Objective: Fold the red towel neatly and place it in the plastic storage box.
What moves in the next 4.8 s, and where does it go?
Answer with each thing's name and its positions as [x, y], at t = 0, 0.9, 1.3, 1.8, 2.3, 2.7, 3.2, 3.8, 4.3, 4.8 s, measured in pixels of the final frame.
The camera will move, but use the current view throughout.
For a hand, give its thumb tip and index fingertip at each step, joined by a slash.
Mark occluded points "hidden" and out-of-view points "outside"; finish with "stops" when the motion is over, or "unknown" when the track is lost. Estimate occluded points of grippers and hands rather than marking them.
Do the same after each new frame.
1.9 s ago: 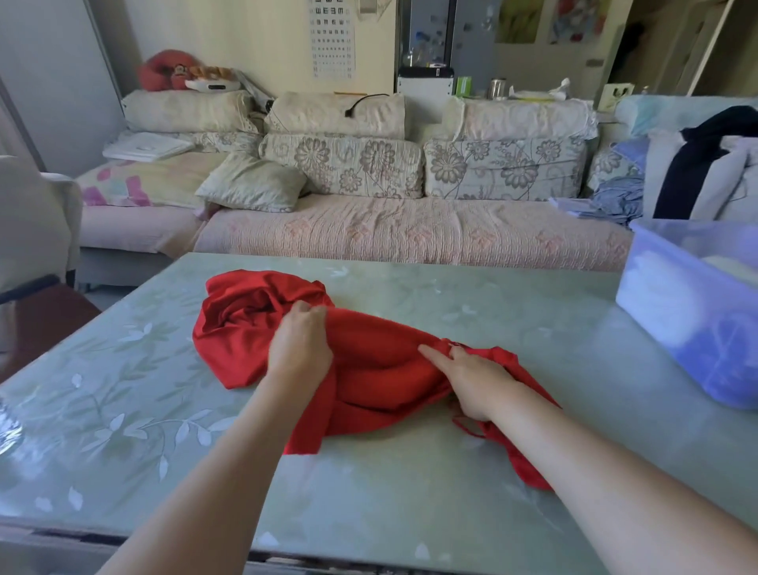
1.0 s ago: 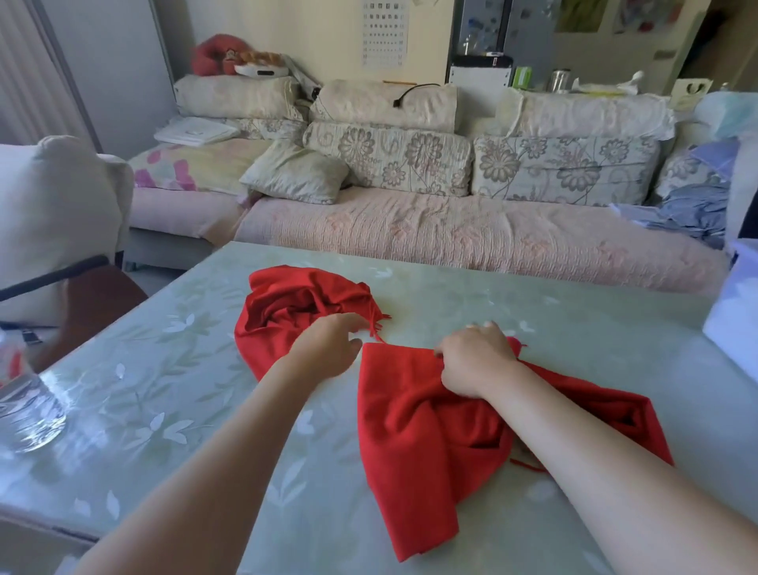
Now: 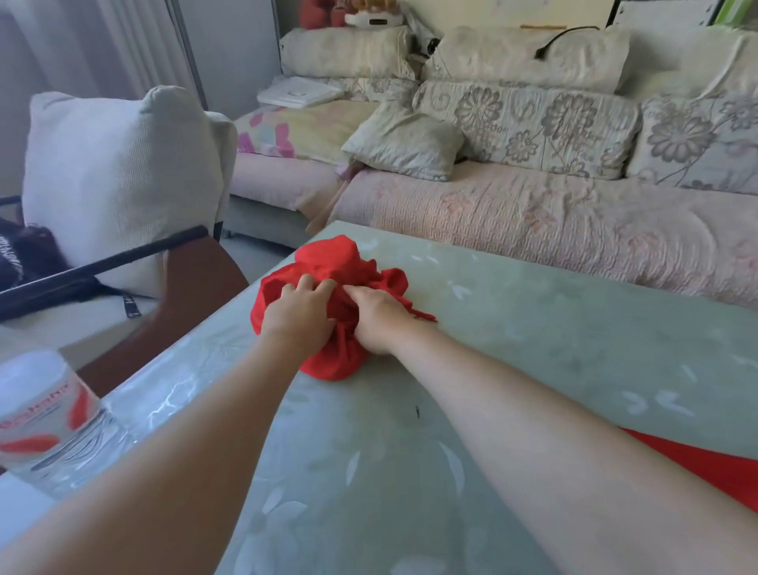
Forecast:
red fringed towel: [711, 468] [711, 468] [709, 543] [739, 527] outside outside [730, 513] [724, 499] [740, 493] [726, 508]
left hand: [332, 320]/[331, 274] outside outside outside outside outside [754, 492]/outside outside outside [540, 482]/[528, 457]
right hand: [351, 323]/[343, 290] outside outside outside outside outside outside outside outside outside

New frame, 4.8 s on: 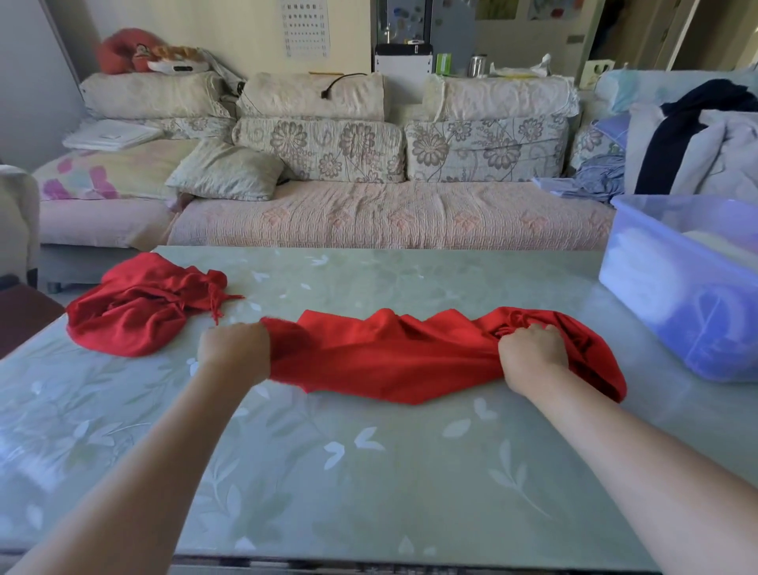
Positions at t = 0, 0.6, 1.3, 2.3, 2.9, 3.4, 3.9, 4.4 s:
red fringed towel: [420, 358] [421, 366] [423, 350] [482, 389] [480, 372] [476, 355] [438, 385] [395, 383]
left hand: [254, 349]/[259, 344] [381, 353]/[368, 358] [499, 352]/[503, 347] [482, 363]/[468, 334] [463, 336]/[452, 311] [513, 447]/[500, 376] [386, 391]/[367, 356] [262, 301]/[256, 308]
right hand: [517, 360]/[511, 348] [472, 355]/[457, 342] [640, 344]/[624, 338] [510, 351]/[512, 331] [514, 331]/[523, 309] [517, 414]/[523, 364] [448, 371]/[435, 350] [361, 339]/[346, 333]

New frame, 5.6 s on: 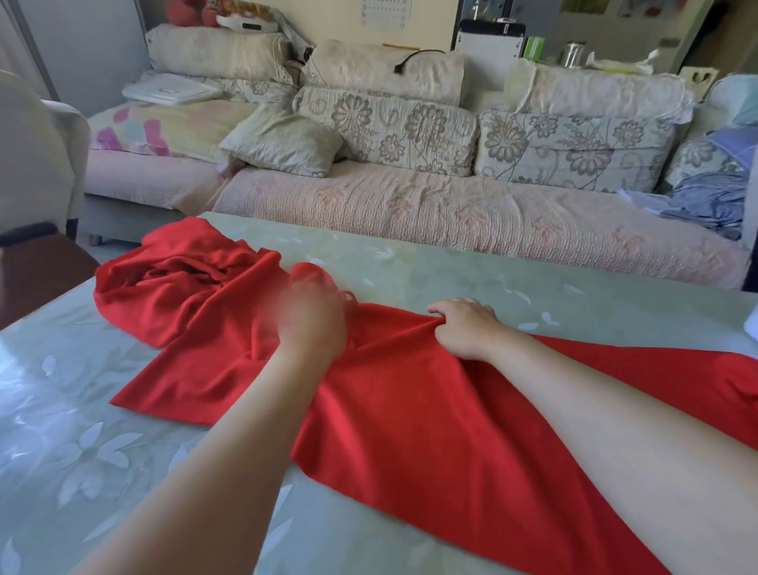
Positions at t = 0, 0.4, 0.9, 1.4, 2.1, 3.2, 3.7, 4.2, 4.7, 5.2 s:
red fringed towel: [438, 415] [455, 397] [467, 397] [479, 388] [494, 398] [600, 436] [579, 428] [653, 460] [607, 437] [570, 407]
left hand: [333, 313]/[332, 307] [362, 307]/[347, 286] [402, 347]/[391, 316] [430, 423]/[410, 355] [616, 446]/[601, 397] outside/[752, 435] outside outside outside outside/[741, 381]
right hand: [442, 328]/[427, 307] [472, 304]/[466, 304] [454, 331]/[460, 308] [474, 396]/[486, 355] [690, 436]/[675, 408] outside outside outside outside outside

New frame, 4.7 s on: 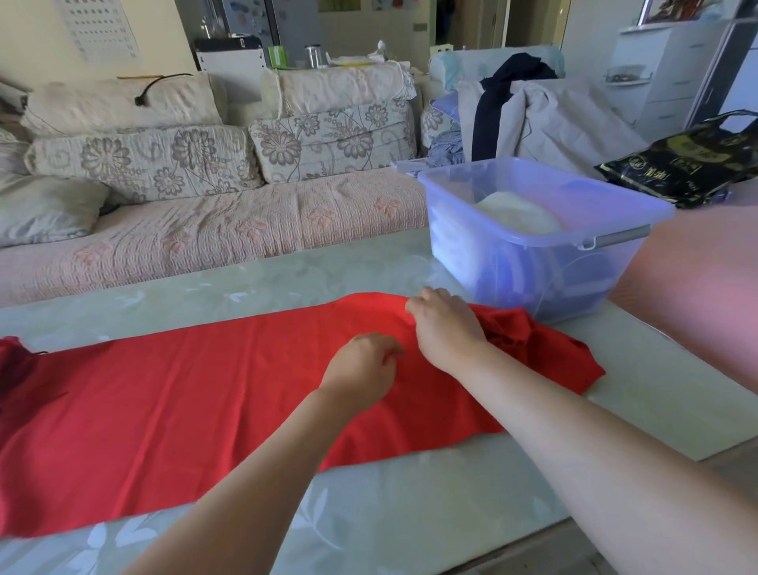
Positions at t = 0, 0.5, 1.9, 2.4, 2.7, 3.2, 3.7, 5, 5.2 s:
red fringed towel: [243, 397] [257, 380] [231, 390] [136, 409] [90, 423] [103, 420] [89, 421] [188, 395] [208, 386]
left hand: [388, 357]/[403, 353] [408, 324]/[403, 299] outside/[18, 426] outside outside outside outside outside [14, 399]/[14, 401]
right hand: [427, 317]/[414, 310] [452, 289]/[449, 285] [70, 429]/[73, 423] outside outside outside outside outside/[6, 376] [46, 391]/[13, 395]

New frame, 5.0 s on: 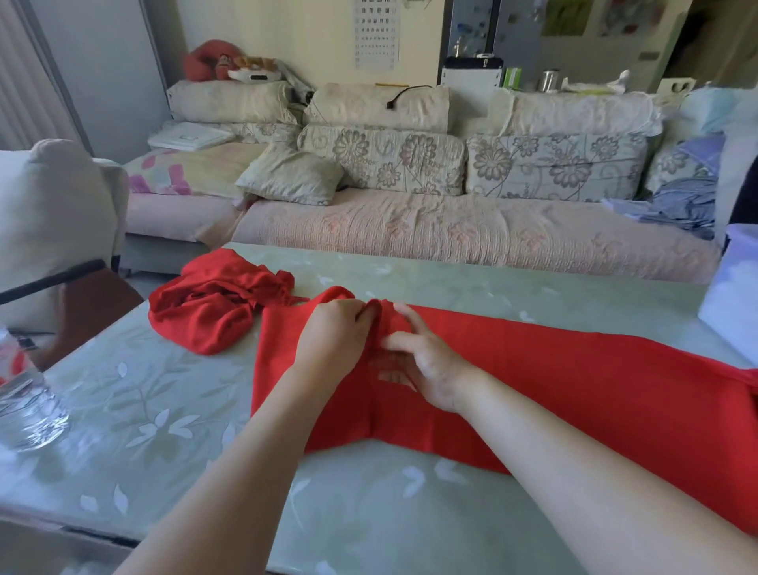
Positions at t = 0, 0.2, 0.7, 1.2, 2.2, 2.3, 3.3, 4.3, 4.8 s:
red fringed towel: [521, 379] [525, 376] [534, 399] [578, 413] [522, 416] [525, 418] [540, 410] [559, 405] [605, 412]
left hand: [374, 303]/[359, 334] [391, 329]/[385, 330] [415, 325]/[431, 318] [458, 397]/[488, 395] [430, 336]/[437, 313] [429, 339]/[439, 317] [459, 296]/[455, 291] [518, 384]/[540, 365] [538, 467]/[537, 458]
right hand: [378, 342]/[382, 309] [399, 330]/[384, 325] [561, 322]/[540, 302] [658, 389]/[620, 385] [502, 345]/[499, 339] [503, 343]/[502, 349] [594, 317]/[599, 308] [613, 363]/[601, 349] [622, 497]/[615, 476]

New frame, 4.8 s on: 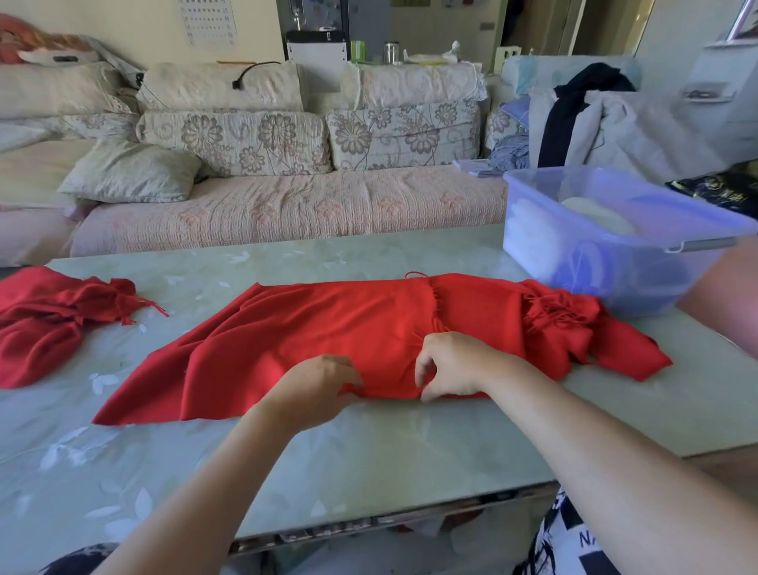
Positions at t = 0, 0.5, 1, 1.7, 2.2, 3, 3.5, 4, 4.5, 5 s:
red fringed towel: [397, 338] [390, 342] [386, 341] [360, 352] [363, 347] [352, 344] [332, 353] [316, 357] [307, 355] [314, 349]
left hand: [355, 396]/[359, 390] [337, 396]/[365, 386] [189, 387]/[210, 371] [182, 410]/[193, 398] [214, 409]/[205, 355] [72, 402]/[106, 387] [145, 317]/[167, 313] [217, 321]/[221, 316] [219, 312]/[210, 309] [199, 298]/[193, 294]
right hand: [419, 399]/[416, 385] [431, 392]/[436, 400] [284, 378]/[278, 379] [192, 417]/[205, 398] [208, 379]/[222, 384] [233, 405]/[222, 400] [251, 302]/[244, 306] [247, 297]/[252, 289] [242, 272]/[248, 277] [236, 283]/[261, 292]

